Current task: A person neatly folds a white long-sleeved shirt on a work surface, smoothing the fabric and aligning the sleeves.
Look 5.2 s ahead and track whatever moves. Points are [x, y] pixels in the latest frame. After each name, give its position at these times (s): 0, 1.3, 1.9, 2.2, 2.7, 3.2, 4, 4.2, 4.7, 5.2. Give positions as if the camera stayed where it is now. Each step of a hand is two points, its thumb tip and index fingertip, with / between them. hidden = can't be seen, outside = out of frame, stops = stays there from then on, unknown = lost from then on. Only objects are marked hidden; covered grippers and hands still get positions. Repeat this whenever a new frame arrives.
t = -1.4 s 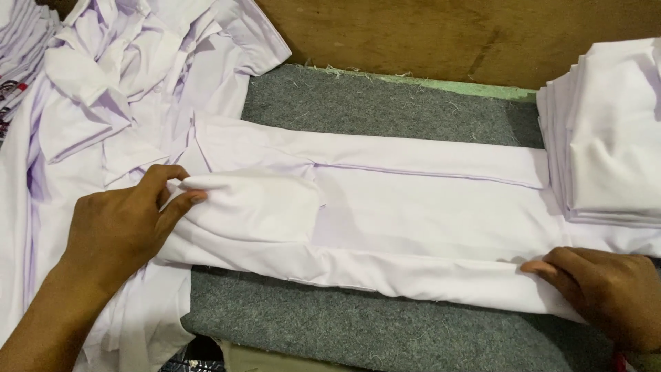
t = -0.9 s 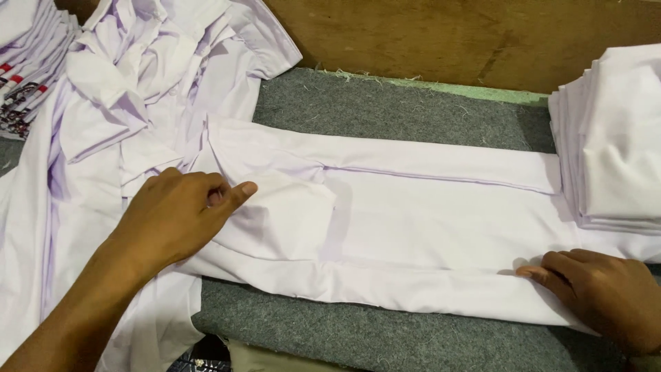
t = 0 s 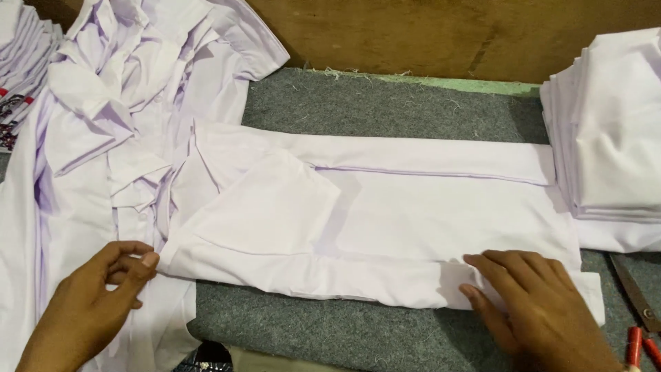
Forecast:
left hand: [153, 257]/[154, 258] [299, 247]/[279, 206] [175, 257]/[166, 254] [168, 252]/[155, 254] [279, 292]/[283, 263] [290, 272]/[274, 211] [281, 280]/[269, 215] [280, 281]/[269, 215] [314, 290]/[314, 237] [296, 274]/[313, 268]
right hand: [469, 290]/[472, 258] [330, 278]/[340, 239] [312, 161]/[327, 168] [312, 177]/[323, 157] [309, 261]/[331, 249] [322, 242]/[347, 237] [503, 252]/[515, 257] [551, 243]/[564, 256] [522, 255]/[536, 240] [594, 310]/[575, 298]

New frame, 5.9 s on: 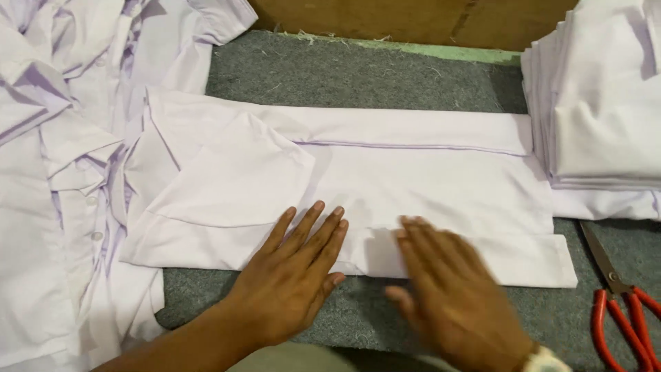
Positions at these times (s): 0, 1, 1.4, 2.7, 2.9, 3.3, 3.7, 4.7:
left hand: [340, 275]/[344, 225] [271, 219]/[263, 165] [122, 238]/[107, 234] [135, 257]/[111, 276] [131, 260]/[104, 275] [124, 264]/[89, 279] [86, 245]/[61, 233] [279, 176]/[271, 142]
right hand: [395, 295]/[404, 233] [493, 280]/[501, 220] [367, 191]/[365, 146] [214, 118]/[244, 108] [217, 118]/[246, 106] [213, 128]/[243, 103] [230, 56]/[251, 77] [340, 248]/[341, 188]

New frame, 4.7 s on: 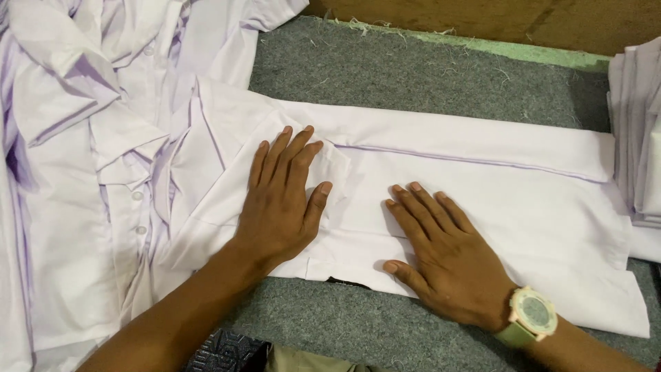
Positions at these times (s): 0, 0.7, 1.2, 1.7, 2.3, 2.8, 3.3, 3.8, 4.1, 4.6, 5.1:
white shirt: [393, 202] [396, 206] [393, 207] [397, 203] [397, 203] [397, 203] [397, 203] [397, 207] [394, 208] [420, 169] [450, 160]
left hand: [325, 184]/[320, 147] [380, 343]/[376, 266] [345, 351]/[341, 275] [390, 147]/[392, 95] [388, 138]/[370, 98] [386, 141]/[367, 100] [376, 118]/[354, 68] [221, 83]/[200, 80] [224, 93]/[193, 93] outside [582, 279]/[619, 279]
right hand: [383, 265]/[389, 200] [440, 327]/[443, 254] [523, 320]/[527, 253] [354, 322]/[328, 277] [365, 328]/[331, 263] [369, 321]/[334, 260] [371, 319]/[337, 254] [553, 139]/[553, 108] [556, 148]/[558, 132] outside outside

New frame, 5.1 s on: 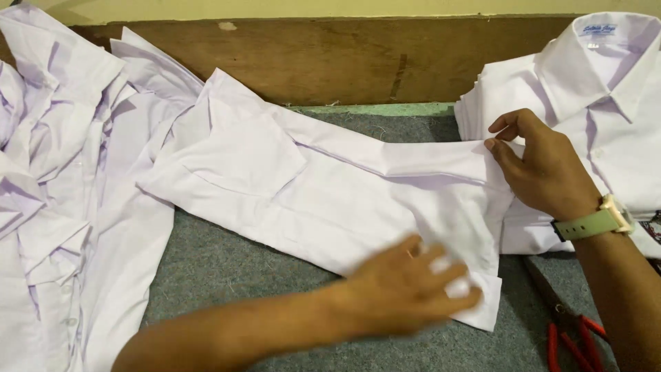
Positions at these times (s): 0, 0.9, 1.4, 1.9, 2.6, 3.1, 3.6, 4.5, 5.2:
white shirt: [341, 202] [349, 265] [331, 282] [325, 251] [315, 235] [316, 235] [317, 231] [335, 255] [347, 264]
left hand: [441, 278]/[462, 272] outside [393, 356]/[389, 336] [182, 184]/[182, 177] [176, 174]/[171, 187] [175, 171]/[163, 176] [173, 169]/[167, 170] outside/[421, 342] outside
right hand: [496, 142]/[497, 132] [529, 228]/[534, 208] [508, 278]/[511, 258] [289, 155]/[289, 139] [270, 135]/[279, 129] [274, 131]/[282, 123] [280, 131]/[288, 123] [442, 331]/[443, 270] [525, 355]/[498, 306]

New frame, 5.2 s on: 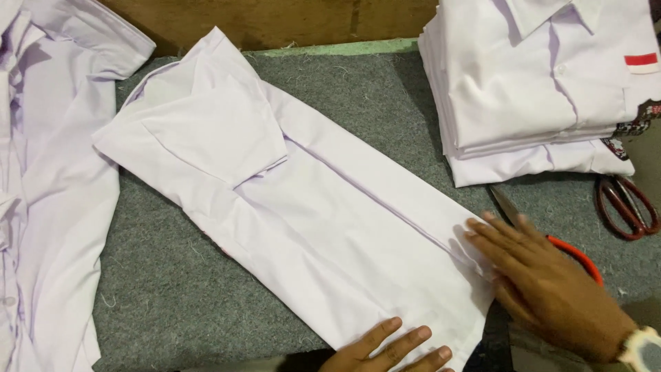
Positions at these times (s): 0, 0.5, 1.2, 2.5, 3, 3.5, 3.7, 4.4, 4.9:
white shirt: [315, 212] [312, 206] [288, 201] [269, 198] [273, 196] [276, 194] [282, 195] [303, 207] [303, 205]
left hand: outside/[448, 361] [404, 357]/[422, 343] [320, 293]/[304, 312] [332, 239]/[316, 246] [323, 226]/[323, 224] [383, 259]/[371, 252] [413, 268]/[399, 257] [426, 345]/[426, 326] [369, 266]/[357, 256]
right hand: [494, 276]/[467, 233] [530, 270]/[496, 242] [488, 185]/[460, 167] [383, 226]/[356, 200] [364, 214]/[347, 203] [497, 266]/[473, 271] [465, 278]/[453, 279] [431, 256]/[424, 244] [373, 245]/[366, 244]

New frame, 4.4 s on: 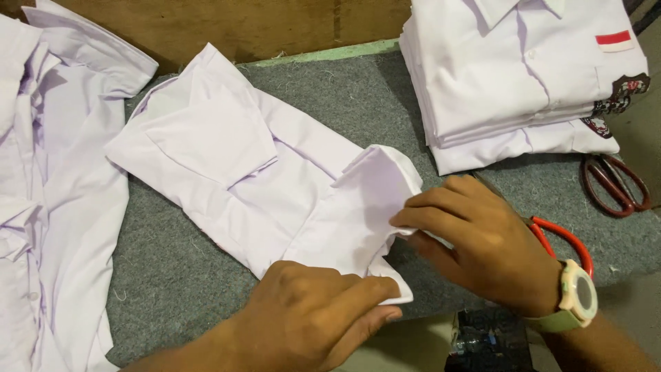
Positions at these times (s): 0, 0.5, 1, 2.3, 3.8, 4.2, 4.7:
white shirt: [277, 188] [275, 186] [271, 191] hidden [309, 211] [286, 204] [261, 194]
left hand: [393, 309]/[393, 292] [343, 242]/[333, 235] [278, 259]/[266, 250] unknown
right hand: [404, 232]/[395, 221] [348, 224]/[342, 224] [361, 156]/[368, 145] [517, 241]/[510, 205] [504, 256]/[492, 232] [474, 187]/[480, 175] [434, 184]/[444, 152]

